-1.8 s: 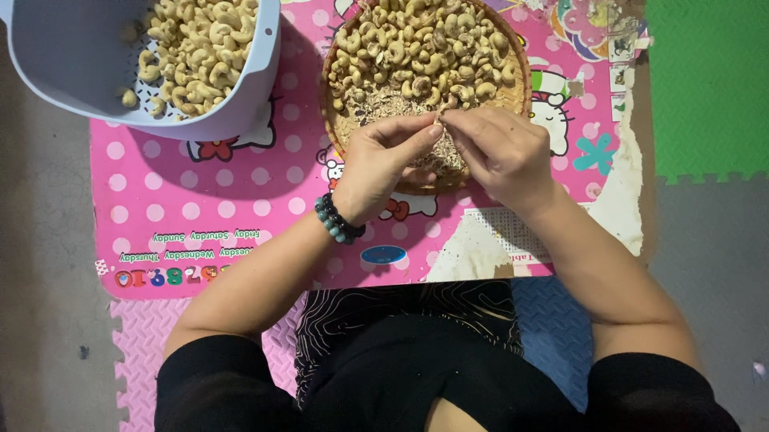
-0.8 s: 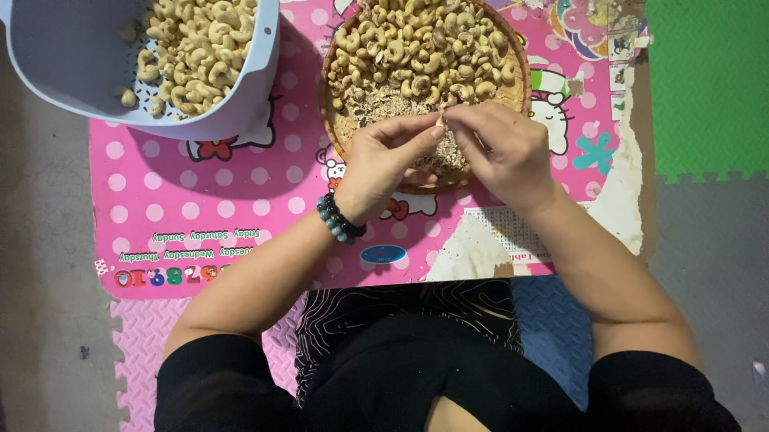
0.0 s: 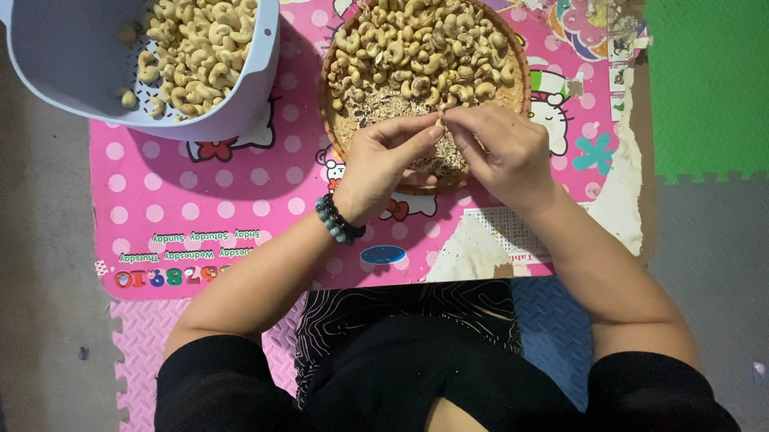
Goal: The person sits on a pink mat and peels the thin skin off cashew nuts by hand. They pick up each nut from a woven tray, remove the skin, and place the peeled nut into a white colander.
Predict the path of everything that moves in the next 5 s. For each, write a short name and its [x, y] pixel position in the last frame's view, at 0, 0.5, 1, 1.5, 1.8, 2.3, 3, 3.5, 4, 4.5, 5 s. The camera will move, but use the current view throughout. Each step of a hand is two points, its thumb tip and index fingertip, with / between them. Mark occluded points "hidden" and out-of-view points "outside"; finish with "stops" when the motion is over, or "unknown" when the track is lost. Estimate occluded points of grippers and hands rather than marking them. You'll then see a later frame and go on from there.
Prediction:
left hand: [442, 129]/[438, 115] [437, 128]/[438, 115] [424, 121]/[436, 101] [426, 117]/[435, 102] [424, 114]/[434, 111] [429, 115]/[437, 121] [426, 112]/[439, 123] [423, 109]/[438, 118] [235, 26]/outside [322, 110]/[328, 117] [386, 96]/[393, 91]
right hand: [455, 124]/[445, 116] [454, 122]/[444, 112] [461, 115]/[455, 98] [449, 123]/[441, 114] [450, 126]/[442, 116] [454, 129]/[440, 117] [456, 128]/[440, 117] [467, 112]/[455, 103] [469, 106]/[465, 94] [463, 111]/[459, 99] [463, 113]/[459, 96]

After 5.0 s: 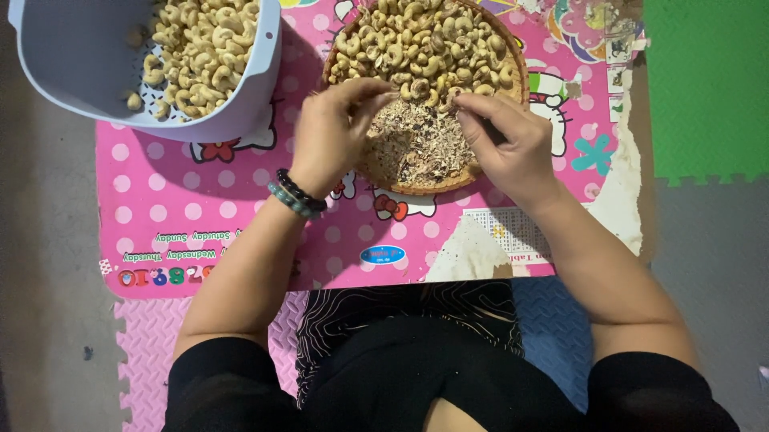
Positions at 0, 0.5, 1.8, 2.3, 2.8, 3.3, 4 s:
cashew nut: [395, 95] [430, 116] stops
left hand: [386, 99]/[392, 94] [424, 121]/[426, 105] [429, 124]/[428, 110] [424, 116]/[427, 101] [424, 116]/[425, 93] [429, 123]/[431, 105] [431, 123]/[427, 103]
right hand: [461, 115]/[457, 99] [450, 120]/[447, 101] [445, 128]/[435, 121] [450, 116]/[441, 106] [442, 127]/[437, 110] stops

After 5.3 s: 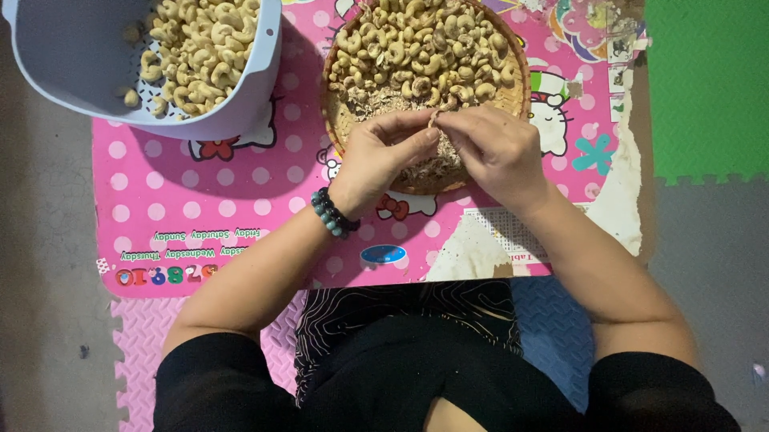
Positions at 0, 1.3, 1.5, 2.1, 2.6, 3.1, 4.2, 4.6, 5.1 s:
left hand: [438, 131]/[432, 112] [434, 124]/[430, 102] [434, 128]/[431, 106] [435, 127]/[431, 111] [433, 125]/[433, 109] [433, 128]/[433, 114] [432, 127]/[435, 102] [429, 123]/[429, 86] [431, 123]/[428, 88]
right hand: [451, 124]/[437, 118] [445, 130]/[439, 105] [451, 123]/[434, 111] [446, 127]/[438, 114] [449, 128]/[439, 110] [450, 131]/[438, 120] [448, 121]/[444, 104] [447, 121]/[441, 103] [447, 127]/[440, 110]

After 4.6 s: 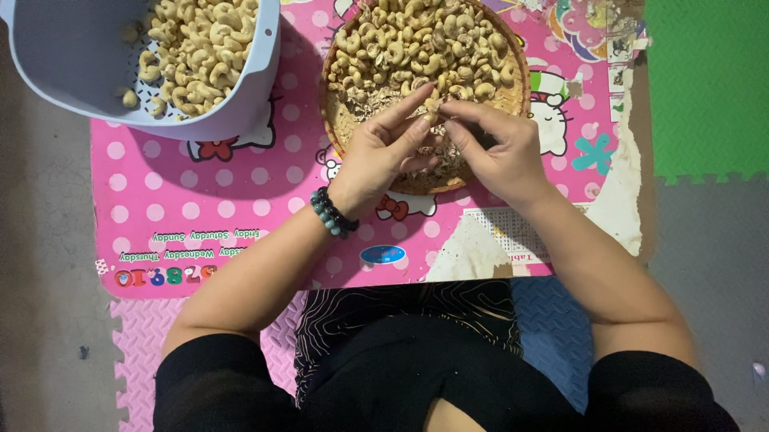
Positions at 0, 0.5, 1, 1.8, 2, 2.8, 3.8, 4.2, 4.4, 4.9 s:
left hand: [428, 121]/[428, 85] [430, 122]/[427, 86] [433, 127]/[432, 95] [432, 131]/[431, 98] [432, 126]/[433, 93] [430, 128]/[433, 98] [437, 132]/[431, 104] [437, 127]/[430, 114] [439, 127]/[435, 119] [427, 130]/[424, 97]
right hand: [446, 119]/[440, 102] [447, 126]/[439, 108] [449, 118]/[439, 105] [454, 123]/[440, 114] [447, 121]/[440, 108] [451, 126]/[439, 111] [453, 122]/[448, 106] [451, 127]/[442, 110] [453, 125]/[437, 112] [471, 106]/[463, 87]

